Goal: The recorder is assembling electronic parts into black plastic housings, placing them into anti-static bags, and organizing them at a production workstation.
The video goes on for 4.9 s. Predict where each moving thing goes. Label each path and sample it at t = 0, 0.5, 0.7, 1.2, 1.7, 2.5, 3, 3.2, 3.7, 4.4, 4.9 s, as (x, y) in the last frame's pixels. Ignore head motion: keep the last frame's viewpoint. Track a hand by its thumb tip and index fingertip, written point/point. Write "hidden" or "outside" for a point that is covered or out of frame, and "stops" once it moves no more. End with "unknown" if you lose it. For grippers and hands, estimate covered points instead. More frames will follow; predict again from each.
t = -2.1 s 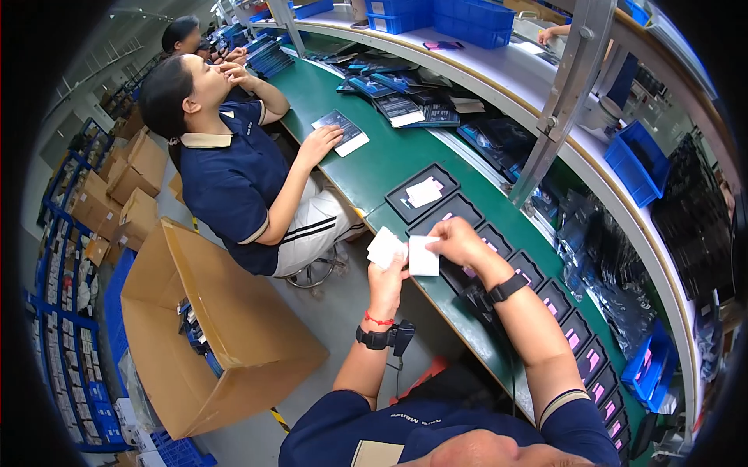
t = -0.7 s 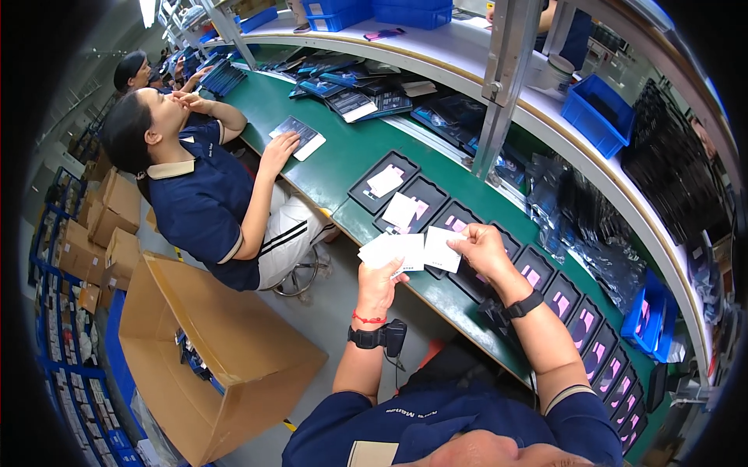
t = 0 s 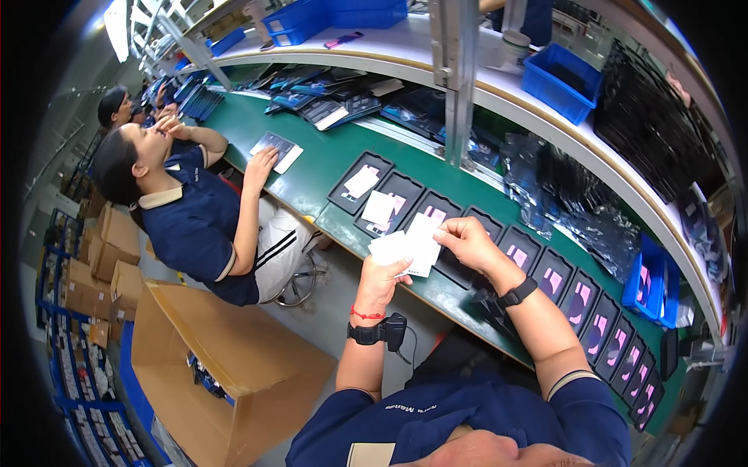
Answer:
stack of white cards: (400, 251) (445, 248) (462, 252) (492, 265) (516, 272) (536, 276) (570, 300) (577, 308) (581, 312) (609, 324) (624, 354)
white card: hidden (471, 254) (491, 263) (468, 253) stops
white card: hidden hidden hidden hidden (542, 291) (512, 275) stops
white card: hidden hidden hidden hidden hidden (569, 300) (542, 294) stops
left hand: (406, 256)/(403, 242) (460, 258)/(455, 242) (473, 261)/(471, 245) (505, 276)/(506, 257) (528, 287)/(528, 269) (545, 283)/(547, 272) (578, 311)/(578, 300) (583, 315)/(585, 306) (583, 321)/(585, 313) (615, 339)/(615, 331) (627, 350)/(626, 352)
right hand: (438, 233)/(440, 234) (483, 252)/(479, 249) (498, 254)/(497, 253) (515, 268)/(519, 269) (546, 288)/(545, 291) (573, 298)/(574, 296) (589, 312)/(587, 316) (599, 323)/(594, 326) (601, 328)/(602, 337) (616, 340)/(617, 342) (636, 370)/(633, 368)

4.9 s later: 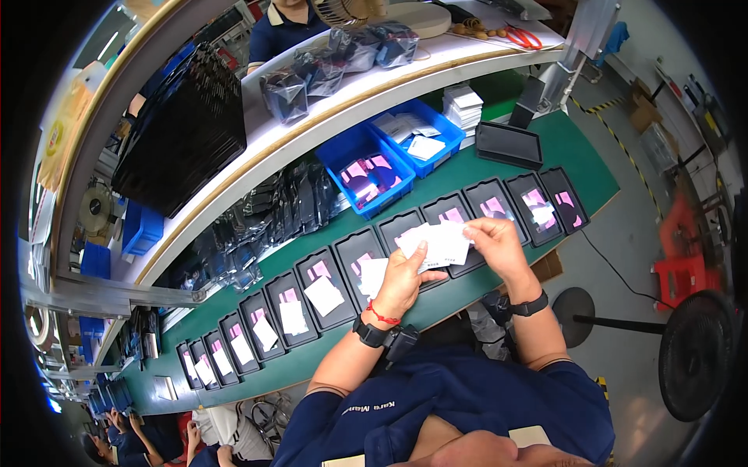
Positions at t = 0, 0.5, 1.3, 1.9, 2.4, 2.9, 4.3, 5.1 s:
stack of white cards: (427, 244) (442, 235) (462, 220) (463, 233) (420, 211) (414, 133) hidden hidden
white card: (450, 244) (437, 246) (417, 250) (417, 250) (417, 250) (417, 250) hidden hidden
white card: hidden hidden hidden hidden (561, 193) (564, 209) (520, 229) (520, 229)
left hand: (422, 242)/(432, 235) (450, 235)/(449, 225) (464, 232)/(468, 224) (473, 236)/(471, 228) (434, 212)/(436, 204) (418, 137)/(394, 118) (278, 203)/(274, 187) (280, 195)/(280, 174)
right hand: (467, 230)/(463, 232) (470, 227)/(472, 232) (502, 214)/(507, 211) (534, 201)/(546, 196) (568, 189)/(566, 194) (562, 202)/(574, 202) (269, 187)/(264, 175) (274, 166)/(273, 152)

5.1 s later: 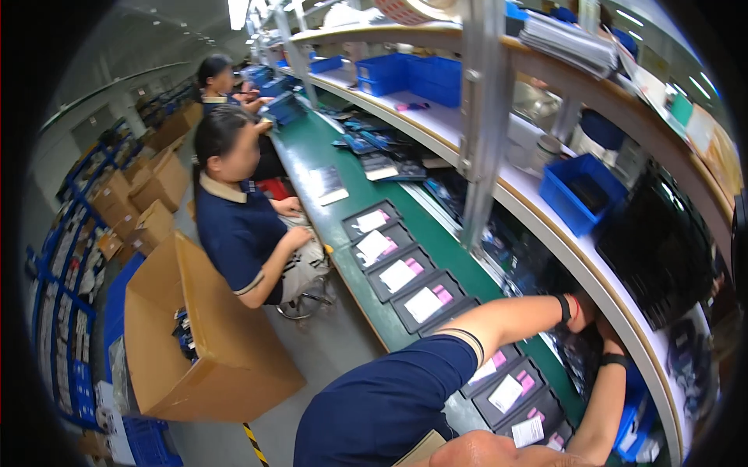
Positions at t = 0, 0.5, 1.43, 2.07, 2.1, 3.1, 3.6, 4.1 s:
silver anti-static bag: hidden (579, 323) (374, 213) (387, 244) stops
silver anti-static bag: hidden hidden (391, 233) (406, 269) stops
left hand: (583, 323)/(597, 314) (562, 315)/(561, 313) (363, 227)/(366, 222) (366, 240)/(374, 225) (372, 250)/(381, 235) (374, 278)/(375, 266) (469, 323)/(481, 307) (429, 322)/(433, 313)
right hand: (603, 307)/(611, 299) (585, 337)/(586, 328) (378, 250)/(380, 243) (496, 294)/(501, 290) (532, 300)/(537, 296) (425, 277)/(430, 278) (594, 294)/(604, 282) (566, 311)/(568, 298)

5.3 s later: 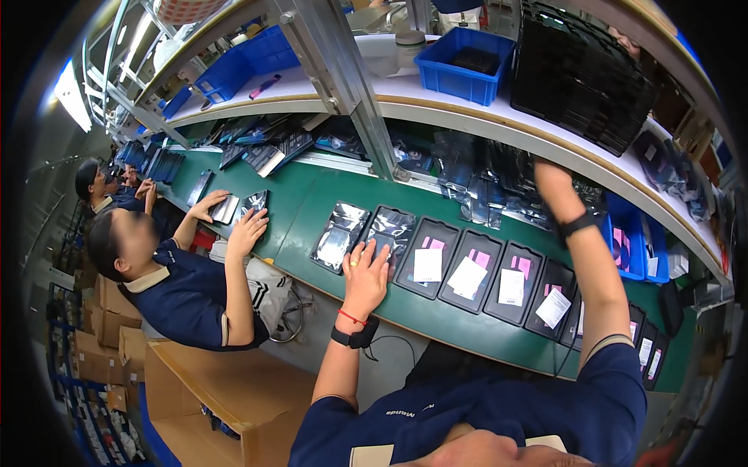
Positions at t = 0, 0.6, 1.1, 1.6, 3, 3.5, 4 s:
silver anti-static bag: hidden hidden hidden hidden (515, 187) (526, 283) (516, 276)
left hand: (384, 268)/(384, 250) (432, 292)/(434, 266) (429, 299)/(430, 273) (469, 314)/(469, 274) (475, 318)/(470, 286) (508, 331)/(519, 302) (502, 326)/(513, 297)
right hand: (536, 173)/(535, 161) (515, 176)/(518, 171) (552, 130)/(554, 119) (486, 293)/(488, 281) (527, 206)/(529, 196) (543, 181)/(541, 165) (543, 197)/(541, 184)

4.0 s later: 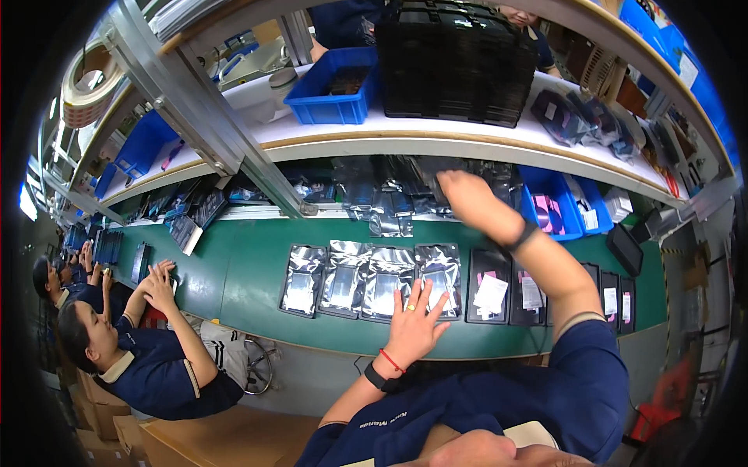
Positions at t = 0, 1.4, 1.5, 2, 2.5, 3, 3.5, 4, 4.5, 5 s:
silver anti-static bag: (388, 283) (388, 283) (388, 283) (388, 283) (388, 283) (388, 283) (388, 283) (376, 286) (240, 276) (252, 282)
silver anti-static bag: (438, 278) (442, 286) (442, 286) (442, 286) (442, 286) (442, 286) (442, 286) (419, 279) (263, 270) (284, 278)
silver anti-static bag: (430, 184) (507, 289) (507, 289) (507, 289) (507, 289) (507, 289) (507, 289) (479, 292) (295, 274) hidden
silver anti-static bag: hidden (426, 192) (425, 200) (469, 210) (532, 292) (511, 296) (507, 278) (500, 285) (334, 278) (364, 284)
silver anti-static bag: hidden hidden hidden hidden hidden (418, 179) (570, 246) (539, 290) (423, 282) (417, 287)
left hand: (449, 326)/(450, 296) (417, 198)/(420, 175) (410, 197)/(416, 181) (432, 260)/(455, 239) (528, 328)/(539, 302) (509, 326)/(516, 300) (498, 321)/(507, 292) (433, 298)/(406, 264) (295, 290)/(269, 260) (373, 247)/(393, 232)
right hand: (455, 191)/(450, 180) (440, 197)/(439, 192) (434, 207)/(434, 203) (504, 222)/(508, 215) (474, 196)/(474, 183) (424, 188)/(422, 184) (574, 287)/(575, 269) (519, 334)/(531, 305) (424, 328)/(424, 297) (598, 313)/(613, 289)

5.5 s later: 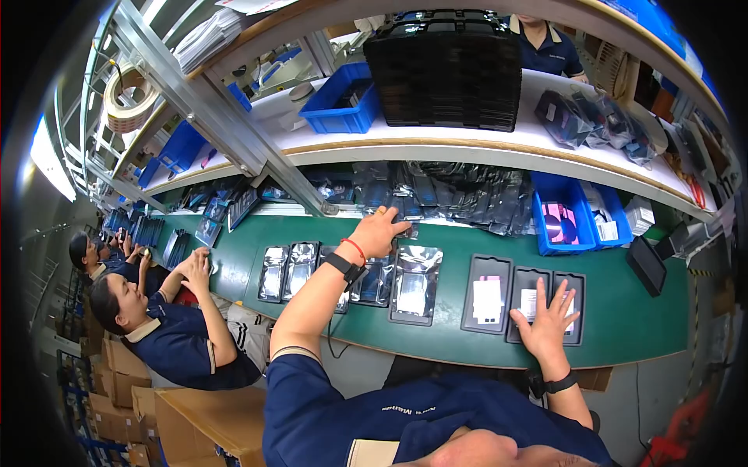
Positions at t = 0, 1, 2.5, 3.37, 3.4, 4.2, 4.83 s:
black plastic tray: (486, 294) (468, 310) hidden hidden hidden hidden hidden
black plastic tray: (568, 307) (558, 301) (558, 301) (561, 321) (561, 319) hidden hidden
silver anti-static bag: (273, 273) (273, 273) (273, 273) (273, 273) (273, 273) (227, 260) (209, 245)
silver anti-static bag: (300, 271) (300, 271) (300, 271) (300, 271) (300, 271) (246, 264) (218, 252)
silver anti-static bag: hidden (333, 287) (333, 287) (333, 287) (333, 287) (269, 267) (233, 255)
silver anti-static bag: (373, 280) (373, 280) (373, 280) (373, 280) (373, 280) (285, 267) (251, 255)
silver anti-static bag: (415, 284) (415, 284) (415, 284) (451, 286) (452, 283) (315, 273) (272, 259)
silver anti-static bag: (403, 222) (474, 275) (462, 305) (500, 296) (500, 297) (356, 284) (298, 268)
silver anti-static bag: hidden hidden (374, 200) (566, 298) (565, 297) (396, 284) (328, 271)
left hand: (386, 245)/(408, 226) (363, 212)/(377, 192) (507, 336)/(510, 317) (495, 345)/(493, 311) (493, 344)/(489, 308) (260, 277)/(245, 263) (362, 308)/(360, 288)
right hand: (516, 314)/(544, 279) (476, 299)/(472, 277) (388, 232)/(389, 224) (546, 346)/(558, 316) (547, 347)/(559, 317) (390, 332)/(387, 303) (506, 258)/(515, 260)

